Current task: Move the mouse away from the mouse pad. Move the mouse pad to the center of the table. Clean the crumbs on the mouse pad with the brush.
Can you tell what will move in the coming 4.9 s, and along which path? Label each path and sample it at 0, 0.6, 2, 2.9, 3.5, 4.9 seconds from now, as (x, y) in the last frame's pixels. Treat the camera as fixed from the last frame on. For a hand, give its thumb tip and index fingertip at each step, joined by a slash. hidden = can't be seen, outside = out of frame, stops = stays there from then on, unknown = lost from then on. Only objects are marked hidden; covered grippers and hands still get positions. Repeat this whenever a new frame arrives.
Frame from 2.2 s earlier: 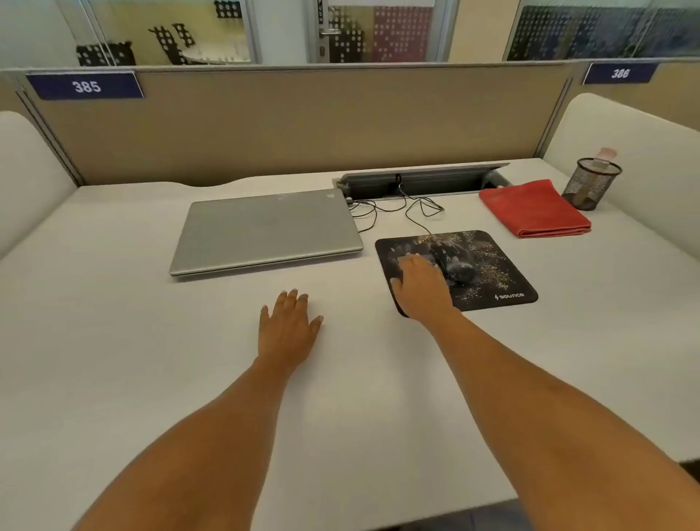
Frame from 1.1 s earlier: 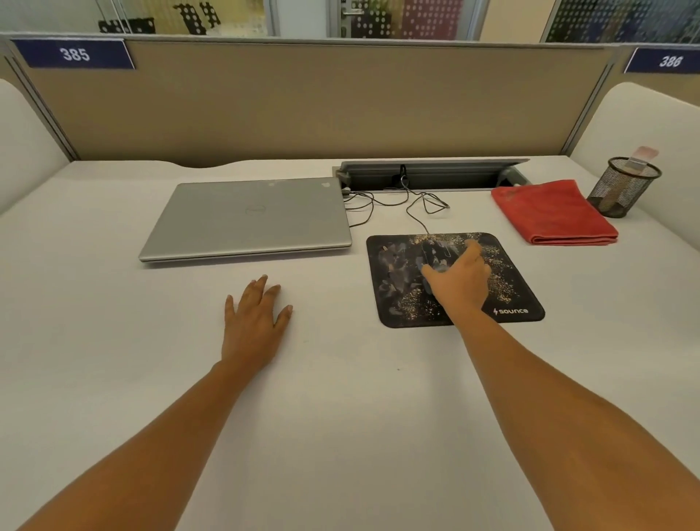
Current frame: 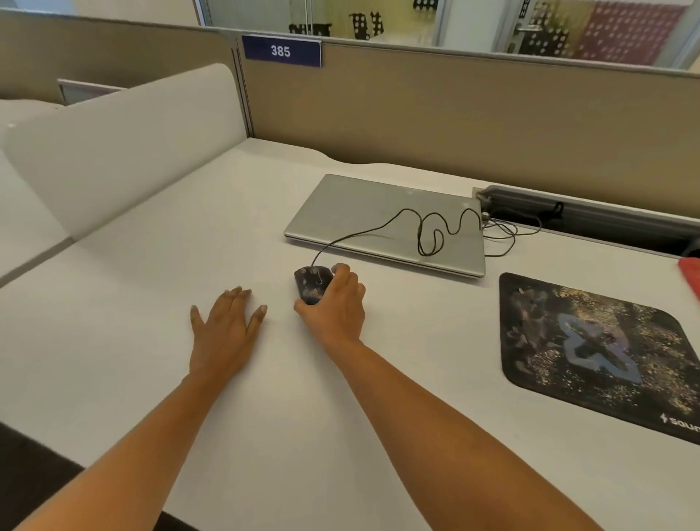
black wired mouse: (314, 286) (293, 288) stops
black printed mouse pad: (602, 348) (602, 348) (590, 350) (479, 378) (430, 394) hidden
left hand: (259, 307)/(247, 288) (266, 306)/(247, 282) (540, 354)/(514, 318) (437, 385)/(410, 345) (377, 397)/(350, 354) outside
right hand: (299, 298)/(334, 267) (310, 287)/(324, 272) (679, 373)/(687, 371) (622, 424)/(601, 411) (579, 431)/(561, 423) outside

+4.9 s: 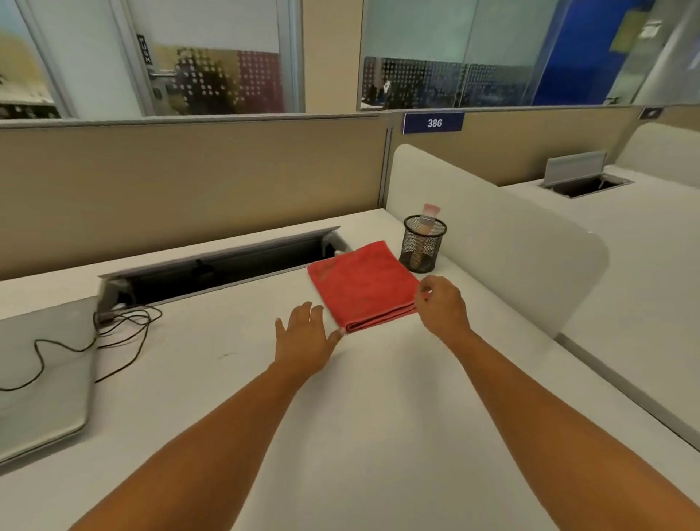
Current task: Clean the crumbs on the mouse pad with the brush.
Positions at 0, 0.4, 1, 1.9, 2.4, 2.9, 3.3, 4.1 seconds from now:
wooden-handled brush: (423, 234) (423, 234) (418, 232) (224, 341) (73, 483) outside outside outside
left hand: (342, 325)/(320, 302) (346, 310)/(330, 289) (345, 309)/(329, 288) (206, 317)/(236, 338) outside outside outside outside
right hand: (419, 290)/(417, 290) (426, 208)/(435, 193) (431, 211)/(432, 198) (219, 350)/(215, 335) (26, 529)/outside outside outside outside

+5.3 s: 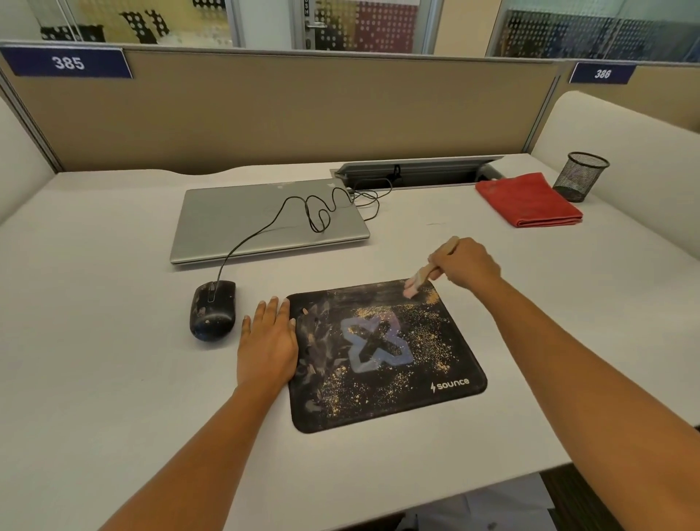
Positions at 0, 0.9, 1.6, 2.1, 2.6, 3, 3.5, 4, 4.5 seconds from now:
wooden-handled brush: (430, 267) (459, 273) (456, 271) (350, 278) (452, 261) (455, 271) (363, 296) (400, 280) (451, 271)
right hand: (432, 255)/(441, 261) (460, 254)/(460, 267) (459, 254)/(469, 264) (354, 266)/(352, 270) (455, 244)/(462, 251) (460, 242)/(466, 259) (369, 275)/(364, 288) (407, 256)/(399, 269) (456, 248)/(456, 261)

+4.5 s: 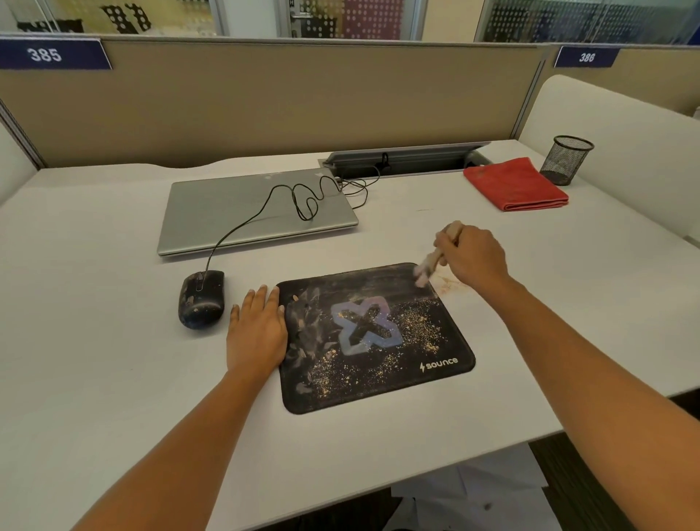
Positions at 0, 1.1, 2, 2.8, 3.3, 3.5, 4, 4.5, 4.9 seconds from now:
wooden-handled brush: (437, 253) (347, 280) (363, 290) (444, 270) (454, 264) (456, 272) (357, 296) (434, 283) (429, 290)
left hand: (279, 304)/(272, 283) (279, 304)/(272, 283) (279, 304)/(272, 283) (280, 305)/(273, 283) (279, 304)/(272, 283) (279, 304)/(272, 283) (280, 321)/(273, 296) stops
right hand: (441, 229)/(442, 243) (353, 258)/(344, 273) (359, 272)/(361, 278) (444, 250)/(456, 259) (454, 244)/(458, 255) (455, 247)/(463, 261) (353, 281)/(354, 291) (428, 274)/(439, 281) (423, 282)/(430, 287)

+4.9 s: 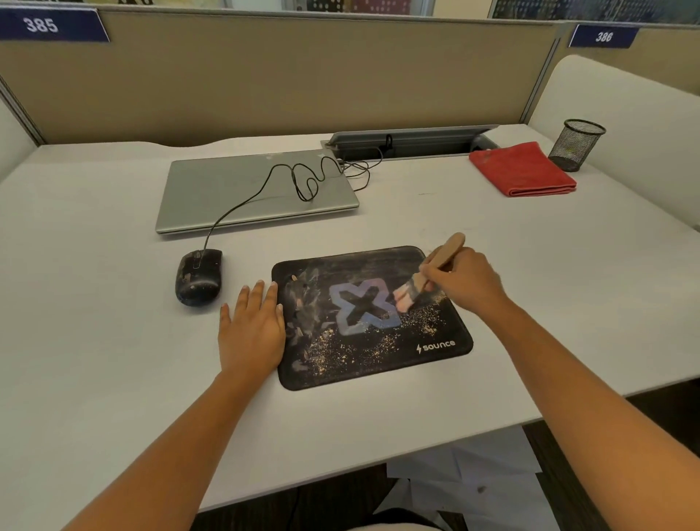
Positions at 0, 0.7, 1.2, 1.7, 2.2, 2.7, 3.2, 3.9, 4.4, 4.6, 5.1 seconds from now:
wooden-handled brush: (428, 273) (457, 255) (366, 281) (438, 277) (454, 273) (459, 268) (363, 308) (372, 302) (364, 315) (420, 292) (433, 290)
right hand: (422, 264)/(429, 270) (455, 239)/(457, 254) (366, 263)/(360, 276) (436, 254)/(442, 275) (454, 251)/(458, 270) (460, 240)/(459, 265) (357, 289)/(358, 305) (365, 278)/(373, 297) (354, 297)/(356, 311) (407, 270)/(423, 284) (421, 275)/(428, 282)

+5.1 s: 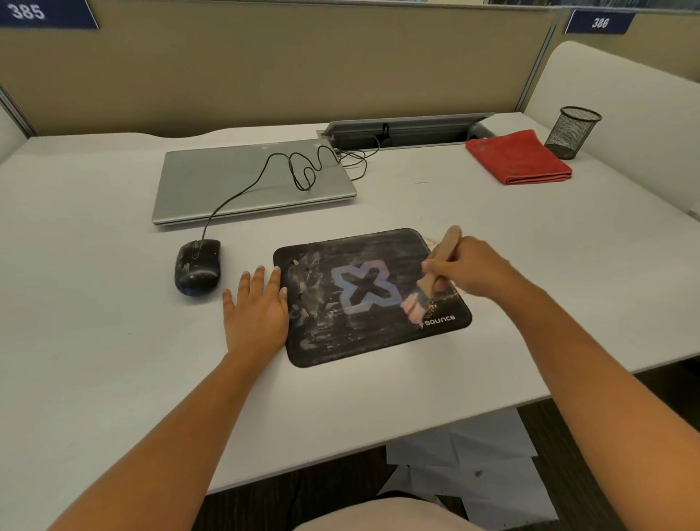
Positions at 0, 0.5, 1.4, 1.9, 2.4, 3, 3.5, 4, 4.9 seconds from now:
wooden-handled brush: (432, 276) (429, 270) (485, 260) (443, 213) (425, 207) (443, 227) (429, 219) (440, 218) (467, 266)
left hand: (284, 288)/(273, 263) (284, 288)/(273, 264) (285, 288)/(272, 263) (305, 271)/(291, 249) (394, 265)/(375, 240) stops
right hand: (420, 261)/(427, 269) (422, 254)/(423, 262) (480, 238)/(492, 258) (446, 194)/(443, 203) (425, 187)/(431, 205) (431, 204)/(438, 228) (426, 198)/(426, 220) (442, 189)/(438, 216) (460, 235)/(464, 263)

